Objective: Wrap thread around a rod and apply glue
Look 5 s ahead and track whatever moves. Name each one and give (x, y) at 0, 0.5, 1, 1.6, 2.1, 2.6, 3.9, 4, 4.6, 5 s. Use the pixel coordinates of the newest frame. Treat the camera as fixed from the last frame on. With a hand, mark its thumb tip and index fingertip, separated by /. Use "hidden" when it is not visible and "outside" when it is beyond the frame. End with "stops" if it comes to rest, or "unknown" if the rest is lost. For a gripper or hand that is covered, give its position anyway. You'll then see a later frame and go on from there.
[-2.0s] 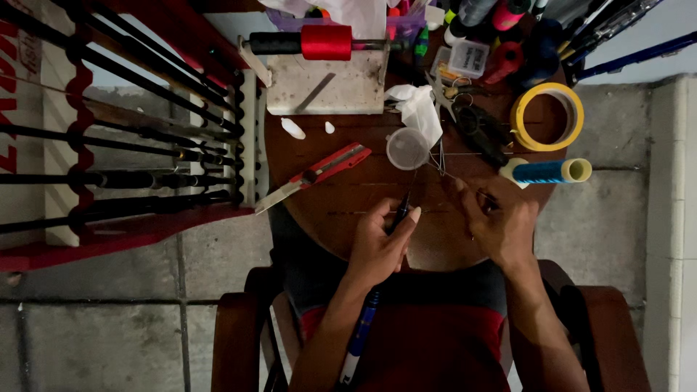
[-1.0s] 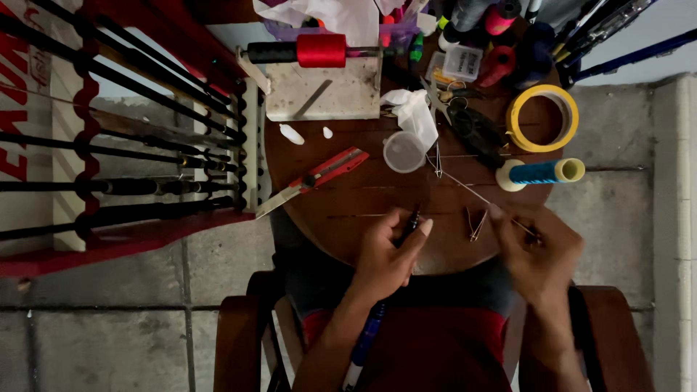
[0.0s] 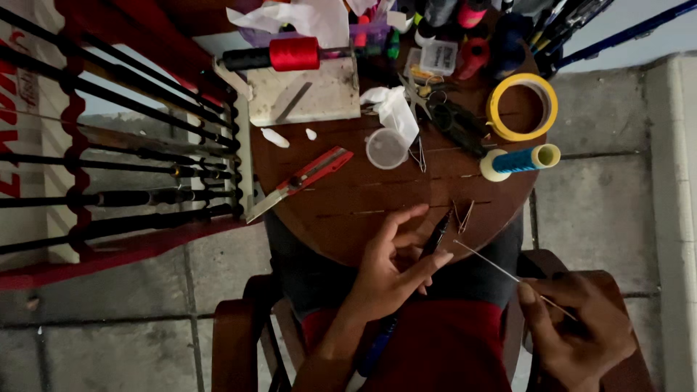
black and blue fishing rod section: (393, 318) (394, 321) (394, 321) (390, 315) (391, 314) (381, 308) (389, 299) (391, 298) (396, 297) (398, 298)
thin glue applicator stick: (514, 279) (507, 273) (506, 274) (464, 231) (328, 181) (320, 188) stops
V-shaped metal clip: (463, 217) (463, 217) (463, 217) (463, 217) (463, 217) (463, 217) (506, 225) (504, 229) (482, 219) (473, 218)
left hand: (446, 257)/(428, 211) (448, 259)/(431, 212) (447, 258)/(431, 211) (444, 233)/(433, 225) (433, 218)/(431, 215) (412, 214)/(412, 207) (445, 217)/(448, 212) (447, 216)/(448, 215) (451, 219)/(447, 226) (456, 225)/(449, 229)
right hand: (522, 280)/(523, 282) (513, 277)/(518, 278) (514, 278)/(517, 278) (472, 248)/(480, 247) (328, 203)/(338, 195) (319, 217)/(336, 196) (512, 236)/(536, 202) (509, 238)/(538, 201) (483, 242)/(511, 220) (459, 237)/(493, 212)

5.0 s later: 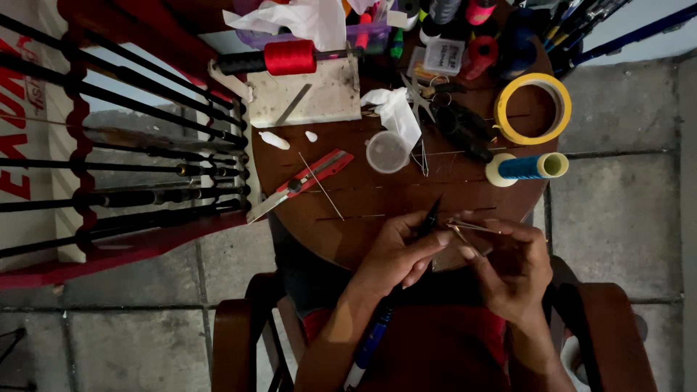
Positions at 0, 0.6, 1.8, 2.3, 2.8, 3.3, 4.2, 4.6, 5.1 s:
black and blue fishing rod section: (388, 310) (389, 310) (370, 304) (366, 308) (362, 312) (364, 315) (369, 326) (378, 326) (377, 328)
V-shaped metal clip: (468, 231) (466, 232) (502, 255) (454, 231) stops
left hand: (450, 237)/(443, 240) (451, 240)/(445, 244) (421, 223)/(418, 227) (419, 231)/(417, 230) (415, 232)/(412, 235) (403, 238)/(397, 238) (408, 268)/(408, 261) (401, 311)/(391, 300) (422, 282)/(414, 264)
right hand: (453, 249)/(489, 225) (459, 248)/(488, 224) (495, 254)/(514, 228) (446, 232)/(474, 239) (413, 233)/(428, 235) unknown

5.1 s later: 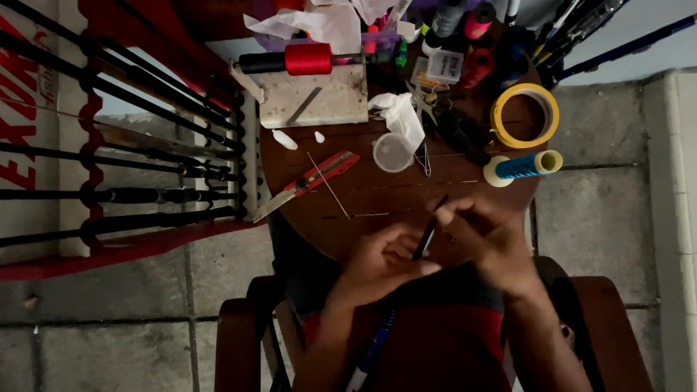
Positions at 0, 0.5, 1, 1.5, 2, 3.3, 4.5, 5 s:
black and blue fishing rod section: (391, 313) (386, 322) (403, 292) (408, 283) (409, 285) (393, 327) (381, 307) (375, 309)
thin glue applicator stick: (329, 185) (329, 185) (329, 185) (329, 185) (329, 185) (329, 185) (329, 185) (318, 175)
left hand: (433, 268)/(424, 253) (435, 246)/(429, 233) (437, 255)/(425, 222) (438, 256)/(434, 228) (440, 257)/(437, 228) (441, 269)/(439, 236) (411, 234)/(410, 219) (403, 220)/(405, 218)
right hand: (438, 212)/(439, 211) (464, 246)/(462, 249) (461, 248)/(460, 248) (457, 249)/(455, 249) (458, 250)/(459, 250) (466, 249)/(464, 246) (405, 244)/(392, 227) (330, 199)/(335, 199)

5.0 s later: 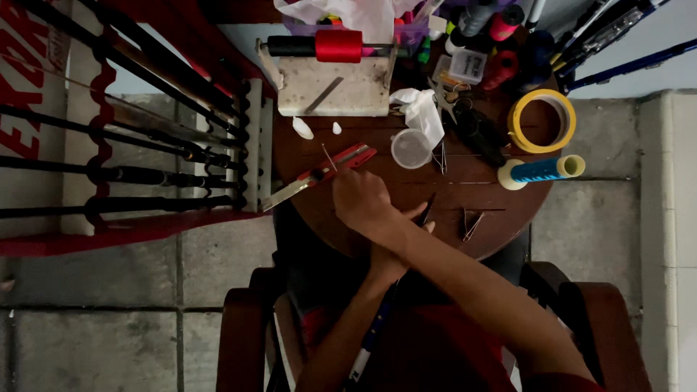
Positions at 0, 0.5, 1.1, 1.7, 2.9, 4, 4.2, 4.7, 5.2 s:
black and blue fishing rod section: (384, 305) (372, 293) (374, 285) (375, 284) (399, 301) (391, 299) (387, 313) (393, 301) (390, 305)
thin glue applicator stick: (334, 167) (397, 166) (454, 176) (453, 176) (494, 238) (397, 186) (343, 179) (336, 178) (349, 182)
left hand: (416, 217)/(418, 215) (404, 217)/(400, 202) (408, 206)/(397, 183) (408, 206)/(398, 182) (446, 226)/(441, 201) (428, 230)/(432, 216) (435, 239)/(438, 228) (423, 245)/(426, 245) (434, 230)/(424, 201)
right hand: (344, 192)/(349, 193) (406, 195)/(407, 185) (469, 182)/(474, 183) (461, 180)/(471, 191) (504, 251)/(507, 247) (411, 205)/(415, 187) (356, 206)/(356, 185) (349, 192)/(355, 186) (478, 226)/(497, 211)

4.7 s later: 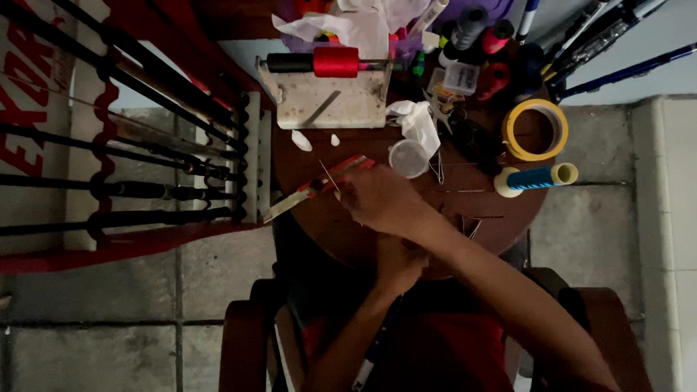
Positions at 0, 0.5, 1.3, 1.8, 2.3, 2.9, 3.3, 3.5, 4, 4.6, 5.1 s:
black and blue fishing rod section: (394, 308) (391, 312) (394, 334) (399, 317) (404, 310) (402, 309) (403, 310) (403, 310) (402, 310) (393, 311) (401, 313)
V-shaped metal clip: (470, 228) (470, 228) (519, 234) (491, 184) (474, 198) (471, 202) (472, 202) (473, 202) (471, 187) hidden hidden
left hand: (423, 252)/(426, 252) (434, 237)/(423, 209) (443, 242)/(422, 201) (447, 241)/(442, 213) (452, 235)/(447, 205) (452, 235)/(448, 208) (453, 235)/(449, 207) (452, 236)/(449, 208) (450, 234)/(429, 189) (439, 233)/(424, 223) (448, 244)/(434, 241)
right hand: (349, 200)/(355, 195) (476, 232)/(494, 217) (520, 243)/(511, 237) (498, 204)/(499, 145) (488, 215)/(460, 182) (489, 220)/(458, 190) (489, 220)/(460, 192) (488, 218)/(459, 195) (482, 209)/(467, 180) (471, 225)/(480, 220) (474, 229)/(473, 203)

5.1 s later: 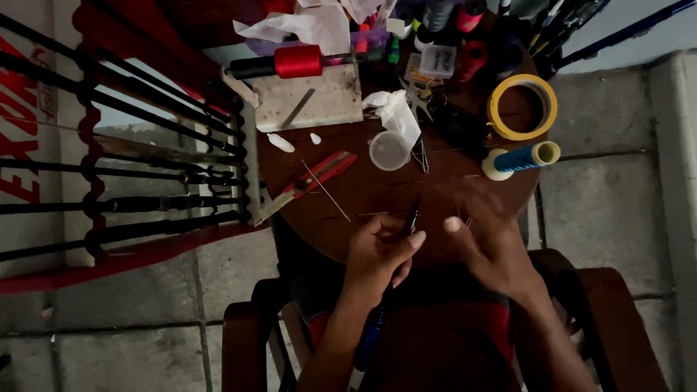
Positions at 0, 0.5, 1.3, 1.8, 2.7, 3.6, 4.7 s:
thin strand of thread: hidden (436, 221) (441, 226) (444, 231) (445, 234) (446, 232) (449, 228)
left hand: (422, 236)/(410, 233) (417, 239)/(404, 234) (415, 244)/(409, 242) (410, 242)/(423, 243) (408, 247)/(420, 245) (409, 239)/(419, 244) (419, 239)/(425, 245)
right hand: (446, 219)/(444, 192) (469, 224)/(466, 224) (480, 232)/(475, 236) (478, 235)/(472, 238) (479, 241)/(475, 244) (483, 239)/(476, 240) (478, 235)/(473, 234)

